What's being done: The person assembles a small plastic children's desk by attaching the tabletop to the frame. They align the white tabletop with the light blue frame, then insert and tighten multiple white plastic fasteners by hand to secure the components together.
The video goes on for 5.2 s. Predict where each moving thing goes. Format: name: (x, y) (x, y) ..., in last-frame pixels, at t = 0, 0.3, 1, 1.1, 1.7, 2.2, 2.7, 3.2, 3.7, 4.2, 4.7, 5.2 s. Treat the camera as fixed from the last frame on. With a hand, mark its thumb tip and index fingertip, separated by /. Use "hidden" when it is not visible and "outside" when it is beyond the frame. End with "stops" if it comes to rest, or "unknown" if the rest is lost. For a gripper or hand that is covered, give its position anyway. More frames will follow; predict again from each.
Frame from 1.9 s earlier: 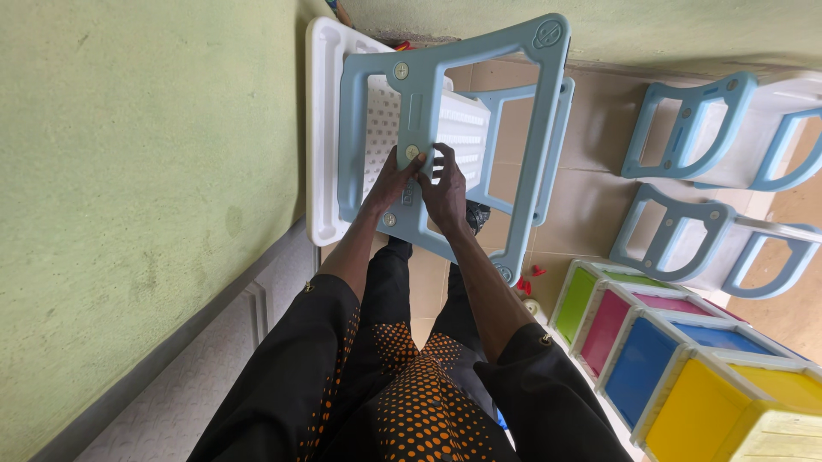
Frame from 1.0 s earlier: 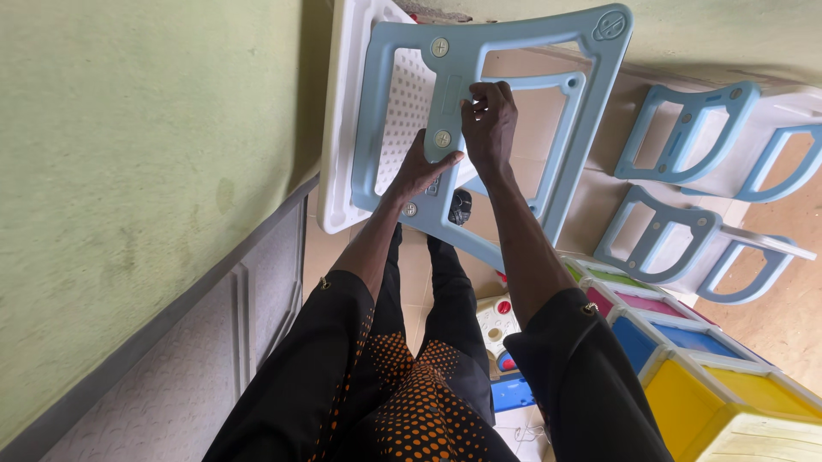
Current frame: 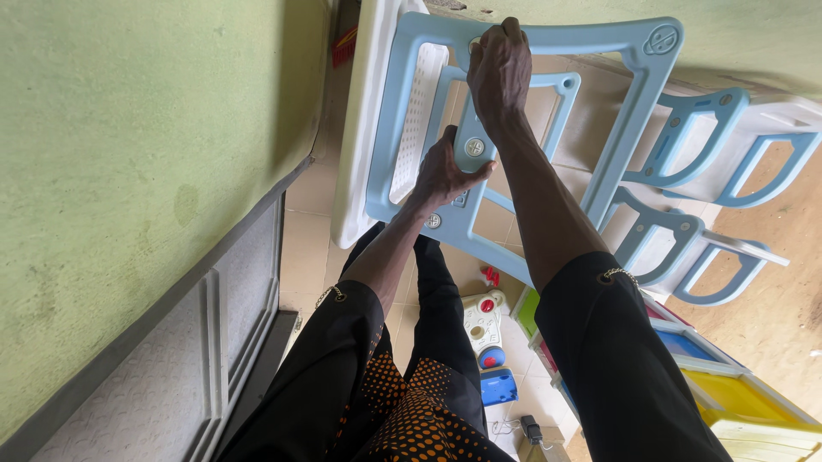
blue and white plastic children's desk: (478, 128) (477, 126) (486, 126) (486, 127) (489, 129) stops
white plastic screw: (477, 45) (466, 46) (471, 43) (472, 43) (468, 43) (473, 44) (478, 46) (472, 43) (466, 51) (486, 48) (503, 46) (521, 44)
left hand: (494, 169)/(469, 139) (492, 168)/(469, 140) (502, 169)/(476, 137) (503, 170)/(478, 138) (504, 170)/(479, 139) (505, 167)/(480, 131) (505, 168)/(480, 132) (505, 168)/(482, 133) (503, 169)/(480, 131) (506, 168)/(474, 120) stops
right hand: (475, 43)/(486, 47) (481, 42)/(486, 51) (490, 51)/(497, 46) (489, 52)/(497, 40) (490, 52)/(499, 53) (499, 63)/(499, 62) (495, 58)/(507, 48) (487, 55)/(497, 58) (500, 62)/(494, 58) (490, 61)/(499, 49) (490, 58)/(500, 60) (491, 54)/(492, 56)

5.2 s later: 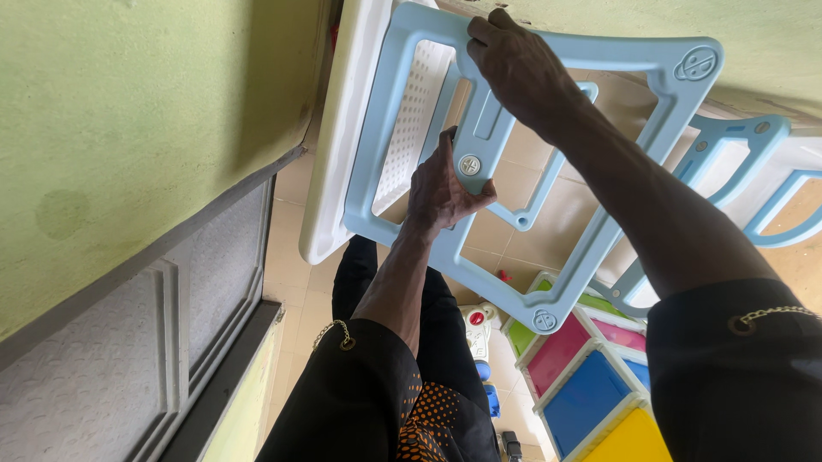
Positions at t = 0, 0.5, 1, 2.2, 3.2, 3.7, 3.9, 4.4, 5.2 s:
white plastic screw: (493, 53) (497, 54) (485, 55) (475, 50) stops
right hand: (481, 55)/(482, 57) (489, 71)/(504, 51) (488, 51)/(496, 54) (478, 51)/(477, 41) (476, 51)/(476, 44) (469, 64)/(479, 41) (477, 58)/(476, 45) (473, 64)/(480, 43) (473, 73)/(483, 36)

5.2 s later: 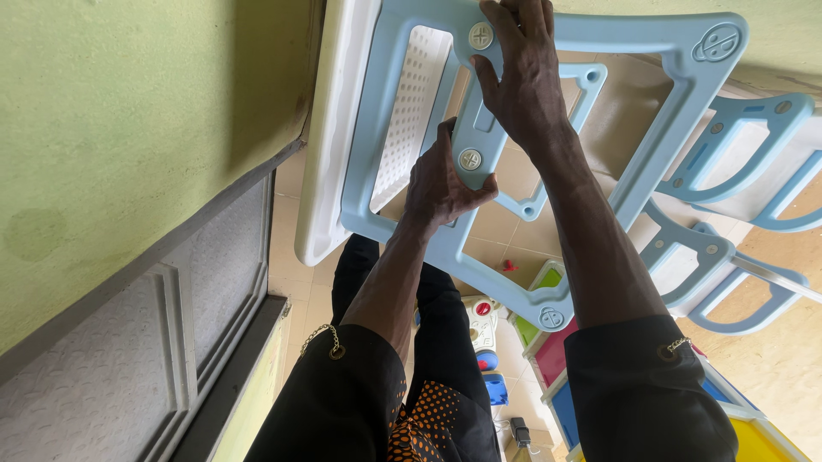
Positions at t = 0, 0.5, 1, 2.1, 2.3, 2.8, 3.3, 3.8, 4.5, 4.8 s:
blue and white plastic children's desk: (482, 137) (478, 136) (481, 137) (471, 134) (460, 130) (426, 117) (408, 109) (407, 118) stops
white plastic screw: (480, 36) (476, 36) (480, 38) (462, 35) (445, 31) (393, 17) (362, 6) (365, 7) (362, 39) (363, 91)
left hand: (492, 184)/(460, 125) (488, 184)/(456, 123) (492, 185)/(458, 123) (477, 181)/(448, 121) (463, 179)/(434, 119) (418, 161)/(391, 109) (397, 151)/(368, 93) (345, 62)/(349, 38) (357, 49)/(358, 32) (354, 100)/(359, 81)
right hand: (475, 62)/(485, 21) (465, 51)/(474, 31) (472, 55)/(482, 31) (459, 47)/(463, 25) (449, 45)/(445, 20) (396, 34)/(395, 10) (366, 18)/outside (366, 14)/(371, 1) (378, 50)/(365, 14) (385, 95)/(373, 69)

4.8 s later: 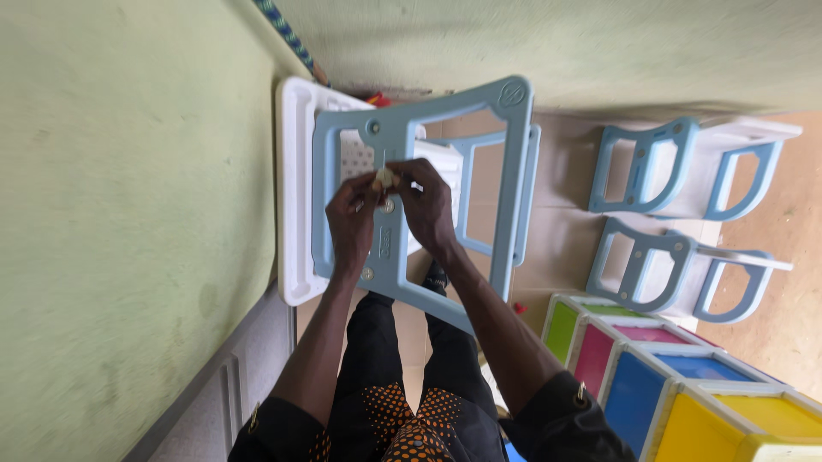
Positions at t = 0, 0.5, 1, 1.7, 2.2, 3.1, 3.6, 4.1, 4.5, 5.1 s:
white plastic screw: (384, 178) (434, 247) (515, 290) (622, 350) (630, 396) outside outside outside outside outside
left hand: (378, 185)/(378, 174) (429, 252)/(431, 241) (503, 295)/(503, 281) (620, 358)/(617, 343) (632, 394)/(630, 384) outside outside outside outside outside
right hand: (399, 177)/(389, 165) (454, 252)/(448, 238) (542, 301)/(523, 284) (654, 369)/(631, 341) (670, 434)/(648, 395) outside outside outside outside outside

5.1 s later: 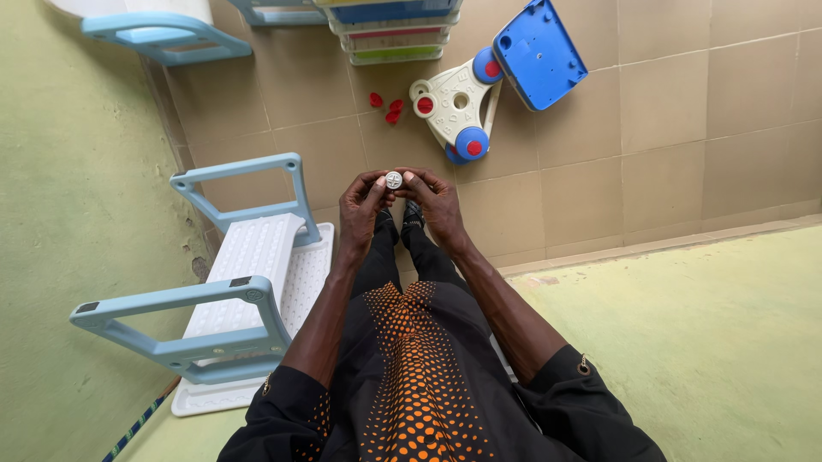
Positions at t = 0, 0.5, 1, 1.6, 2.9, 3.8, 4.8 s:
white plastic screw: (393, 180) (386, 153) (391, 143) (398, 133) (397, 112) hidden hidden
left hand: (381, 180)/(389, 175) (376, 152)/(384, 150) (384, 142)/(389, 142) (395, 137)/(397, 133) (395, 135)/(396, 129) (370, 173)/(377, 148) (322, 192)/(330, 159)
right hand: (410, 176)/(396, 173) (400, 148)/(390, 147) (400, 139)/(394, 140) (404, 131)/(400, 131) (412, 138)/(412, 136) (422, 174)/(416, 158) (388, 179)/(381, 158)

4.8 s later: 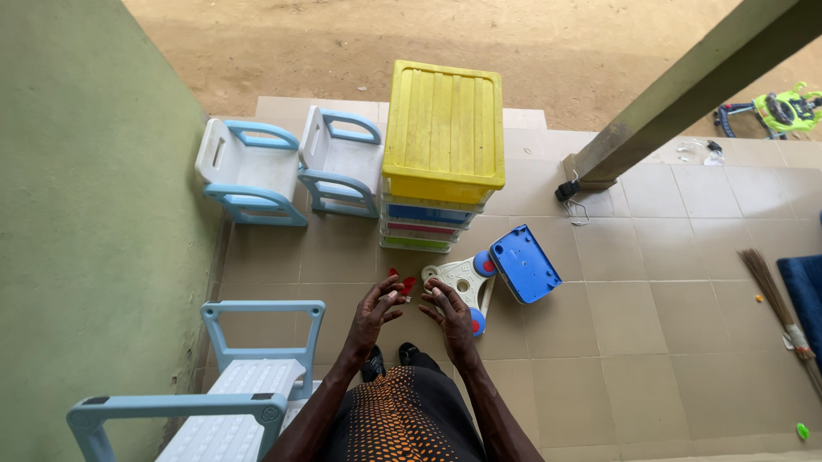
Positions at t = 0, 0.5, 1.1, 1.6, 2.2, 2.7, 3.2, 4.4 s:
blue and white plastic children's desk: (231, 398) (231, 398) (231, 398) (231, 398) (231, 398) (231, 398) (231, 398) outside
left hand: (393, 293)/(397, 276) (358, 297)/(355, 280) (310, 373)/(301, 357) outside outside outside outside outside
right hand: (437, 293)/(430, 283) (403, 277)/(391, 271) (341, 319)/(329, 319) (259, 421)/(250, 422) outside outside outside outside

